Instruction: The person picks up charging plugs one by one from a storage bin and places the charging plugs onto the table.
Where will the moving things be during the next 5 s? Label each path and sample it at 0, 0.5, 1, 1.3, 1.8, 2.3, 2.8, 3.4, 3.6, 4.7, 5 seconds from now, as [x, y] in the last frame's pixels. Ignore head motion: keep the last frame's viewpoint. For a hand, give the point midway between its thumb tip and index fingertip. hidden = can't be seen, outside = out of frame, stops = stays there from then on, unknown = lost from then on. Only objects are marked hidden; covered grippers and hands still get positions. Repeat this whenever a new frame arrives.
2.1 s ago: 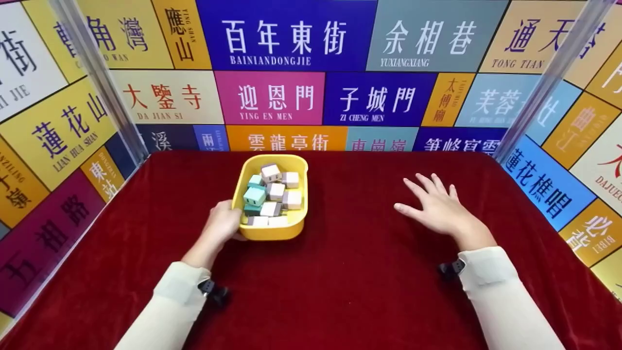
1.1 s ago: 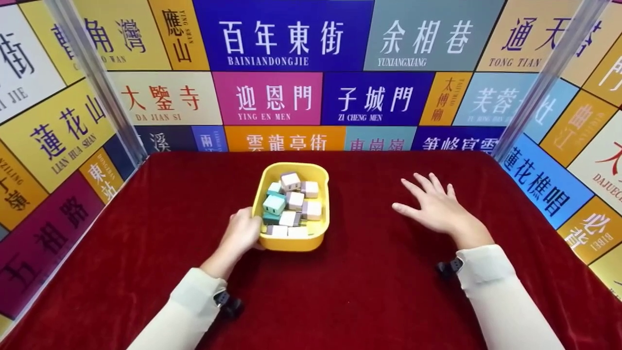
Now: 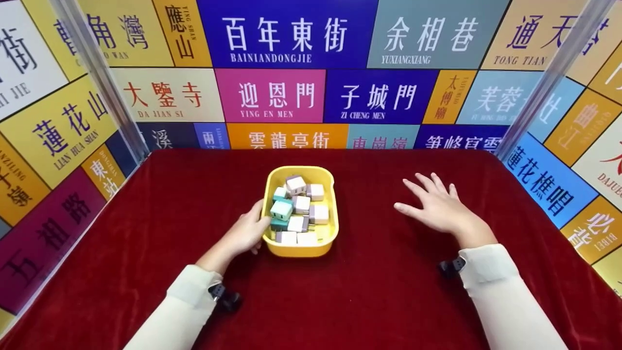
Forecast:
yellow plastic storage bin: [300, 211] [300, 211] [300, 211] [300, 211] [299, 212] [304, 218] [300, 228] stops
purple and white charging plug: [319, 214] [319, 214] [319, 214] [319, 214] [318, 214] [323, 222] [322, 231] stops
yellow charging plug: [309, 238] [309, 238] [309, 238] [309, 238] [308, 240] [312, 245] [310, 260] stops
purple and white charging plug: [287, 237] [286, 237] [286, 237] [286, 237] [285, 238] [289, 243] [285, 258] stops
left hand: [278, 204] [279, 209] [278, 209] [278, 208] [278, 210] [281, 211] [272, 219] [275, 201] [277, 206] stops

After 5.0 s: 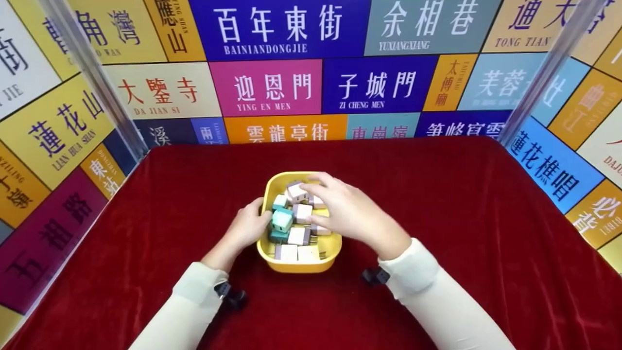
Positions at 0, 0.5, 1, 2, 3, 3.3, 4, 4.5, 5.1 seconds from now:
purple and white charging plug: [320, 228] [315, 224] hidden hidden [312, 228] [313, 221] [318, 211] [336, 190] [357, 185]
right hand: [306, 198] [325, 217] [326, 222] [318, 221] [319, 218] [318, 216] [317, 204] [338, 185] [360, 180]

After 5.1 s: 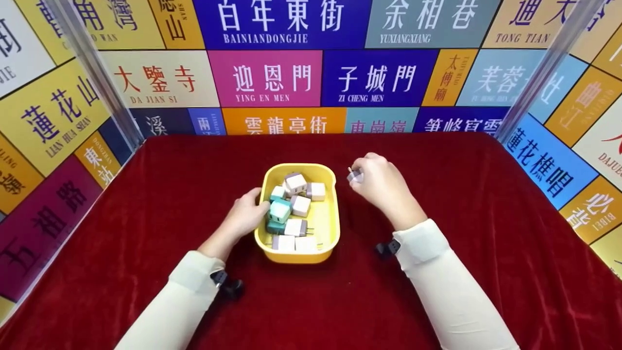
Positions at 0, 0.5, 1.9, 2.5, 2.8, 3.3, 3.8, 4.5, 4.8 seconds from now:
purple and white charging plug: [356, 177] [359, 182] [357, 197] stops
right hand: [358, 172] [365, 182] [368, 194] [358, 193] [359, 194] [359, 194] [355, 193] [306, 230] [305, 232]

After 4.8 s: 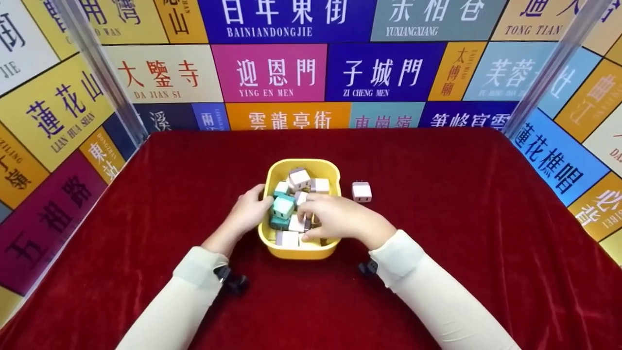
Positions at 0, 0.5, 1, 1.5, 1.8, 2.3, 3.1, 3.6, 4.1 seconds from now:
yellow charging plug: [310, 243] [310, 243] [309, 238] [313, 231] [316, 231] [314, 233] [315, 231] [322, 214] [329, 207]
right hand: [310, 228] [315, 231] [319, 233] [322, 224] [324, 223] [325, 228] [321, 227] [325, 215] [331, 206]

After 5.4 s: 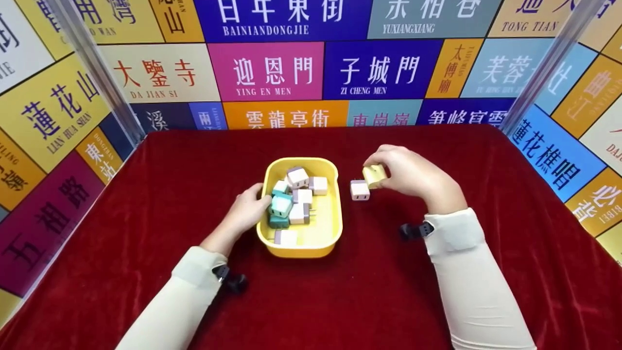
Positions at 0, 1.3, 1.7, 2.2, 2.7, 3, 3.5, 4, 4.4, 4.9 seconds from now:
yellow charging plug: [374, 175] [385, 185] [384, 187] stops
right hand: [375, 175] [388, 181] [387, 182] [386, 185] [386, 185] [386, 185] [387, 184] [386, 176] [368, 172] [342, 181]

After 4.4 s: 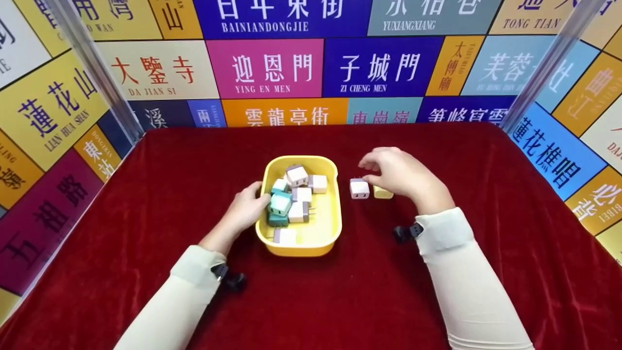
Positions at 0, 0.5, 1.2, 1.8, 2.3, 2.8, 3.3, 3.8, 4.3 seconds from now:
purple and white charging plug: [285, 235] [285, 235] [285, 235] [285, 235] [299, 232] [306, 232] stops
right hand: [368, 170] [341, 180] [310, 214] [299, 233] [313, 229] [313, 225] [312, 231] [311, 232] [311, 226]

